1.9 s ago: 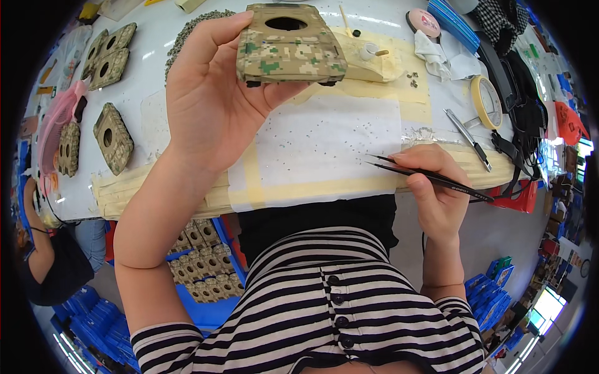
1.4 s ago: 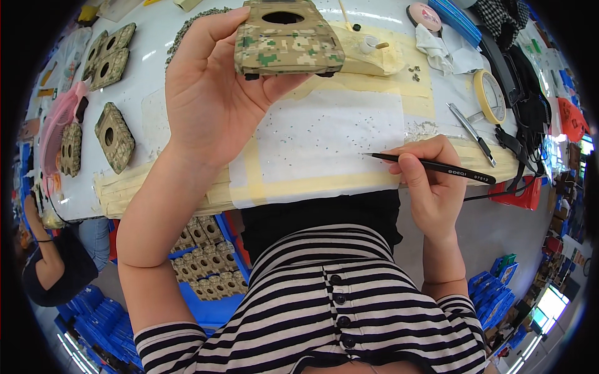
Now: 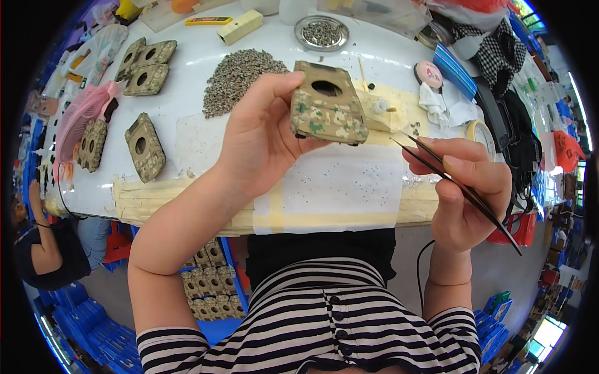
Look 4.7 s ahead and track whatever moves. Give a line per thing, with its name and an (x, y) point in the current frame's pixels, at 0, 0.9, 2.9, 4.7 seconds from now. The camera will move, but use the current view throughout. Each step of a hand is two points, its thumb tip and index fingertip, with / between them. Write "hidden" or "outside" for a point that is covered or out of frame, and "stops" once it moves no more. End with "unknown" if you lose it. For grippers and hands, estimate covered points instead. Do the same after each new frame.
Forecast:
black tweezers: (461, 188) (444, 180) (443, 181) hidden
left hand: (287, 71)/(333, 80) (296, 74)/(346, 84) stops
right hand: (429, 190)/(449, 162) (376, 182)/(407, 149) (376, 184)/(407, 151) unknown

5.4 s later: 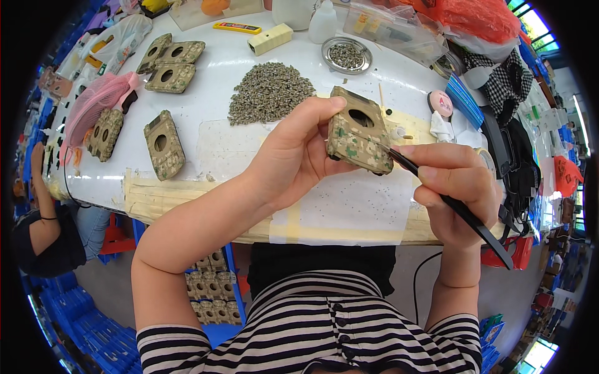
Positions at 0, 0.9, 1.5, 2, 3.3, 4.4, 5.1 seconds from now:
right hand: (402, 202)/(426, 177) (397, 195)/(426, 176) (396, 196)/(426, 176) (411, 207)/(434, 175) (400, 192)/(427, 175) (404, 194)/(432, 173) (415, 202)/(437, 170)

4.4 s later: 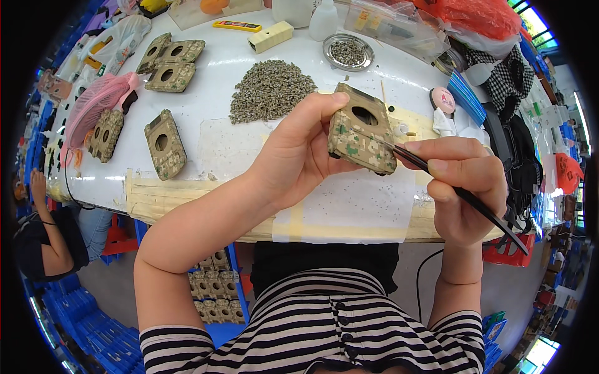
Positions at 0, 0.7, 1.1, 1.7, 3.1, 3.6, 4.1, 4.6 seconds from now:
camouflage model tank hull: (362, 129) (363, 130) (363, 130) (363, 130) (363, 130) (362, 129) (343, 102) (345, 122)
black tweezers: (462, 193) (462, 192) (465, 184) (469, 174) (468, 176) (474, 173) (484, 152) (442, 173)
right hand: (408, 191)/(436, 170) (420, 200)/(442, 167) (433, 189)/(443, 162) (444, 175)/(444, 149) (441, 177)/(444, 150) (469, 178)/(455, 144) (448, 156)/(459, 120) (401, 172)/(413, 151)

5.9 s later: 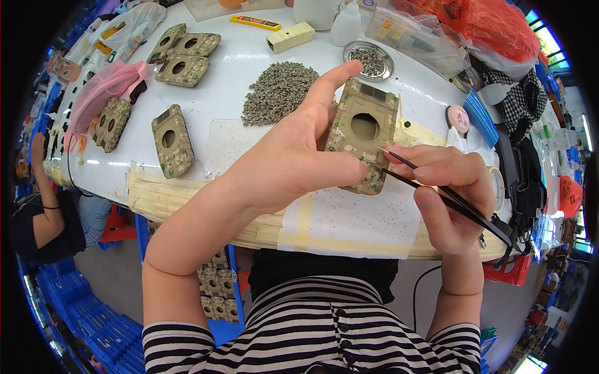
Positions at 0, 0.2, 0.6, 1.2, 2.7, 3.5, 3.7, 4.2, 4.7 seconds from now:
camouflage model tank hull: (363, 136) (363, 136) (364, 136) (358, 130) (359, 122) (375, 144) stops
black tweezers: (451, 196) (450, 196) (455, 195) (468, 166) (510, 192) (470, 171) stops
thin needle applicator with wooden handle: hidden hidden hidden hidden (464, 150) (425, 149) stops
left hand: (367, 169)/(356, 82) (366, 169)/(356, 81) (365, 168)/(356, 81) (358, 157)/(353, 80) (321, 66)/(347, 76) (350, 82)/(367, 93) (350, 82)/(368, 92) unknown
right hand: (409, 188)/(421, 173) (409, 188)/(421, 173) (412, 185)/(421, 173) (466, 159)/(454, 142) (473, 160)/(481, 147) (454, 141)/(436, 141) (453, 140)/(434, 140) stops

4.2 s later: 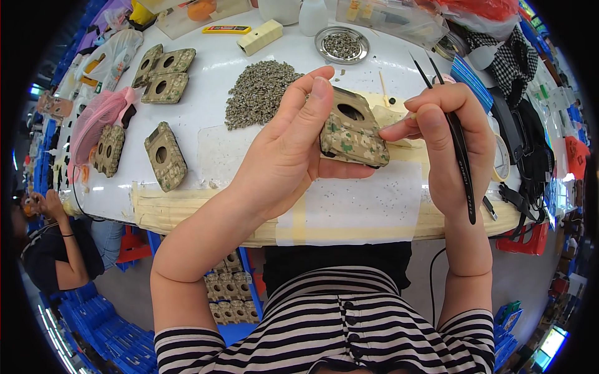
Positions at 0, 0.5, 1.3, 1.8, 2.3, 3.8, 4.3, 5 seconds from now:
camouflage model tank hull: (354, 127) (355, 128) (343, 117) (349, 123) (357, 134) (324, 89) (330, 98) (332, 102)
black tweezers: (456, 136) (457, 135) (457, 139) (474, 154) (456, 152) (462, 183) (417, 183) (412, 174)
thin needle applicator with wooden handle: (402, 122) (403, 122) (419, 111) (425, 138) (403, 145) (415, 126) stops
right hand: (427, 104)/(412, 110) (428, 102)/(411, 110) (429, 107)/(440, 111) (440, 135)/(438, 127) (431, 137)/(419, 136) (473, 214)/(466, 119) (388, 183)/(389, 176) (382, 173)/(384, 176)

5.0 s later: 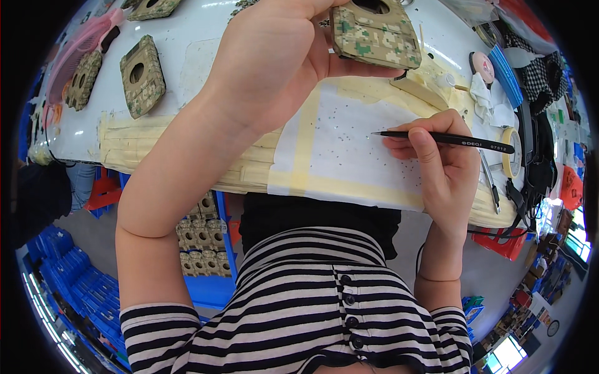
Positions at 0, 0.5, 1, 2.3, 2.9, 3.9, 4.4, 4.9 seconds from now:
camouflage model tank hull: (375, 29) (375, 29) (371, 35) (377, 63) (376, 63) (376, 63) (376, 63) hidden
black tweezers: (446, 138) (445, 140) (549, 152) (535, 105) (533, 107) hidden (530, 107) (530, 106)
left hand: outside outside outside outside/(400, 21) stops
right hand: (412, 128)/(412, 132) (412, 129)/(412, 133) (554, 140)/(524, 123) (501, 89)/(473, 75) (499, 93)/(473, 75) unknown

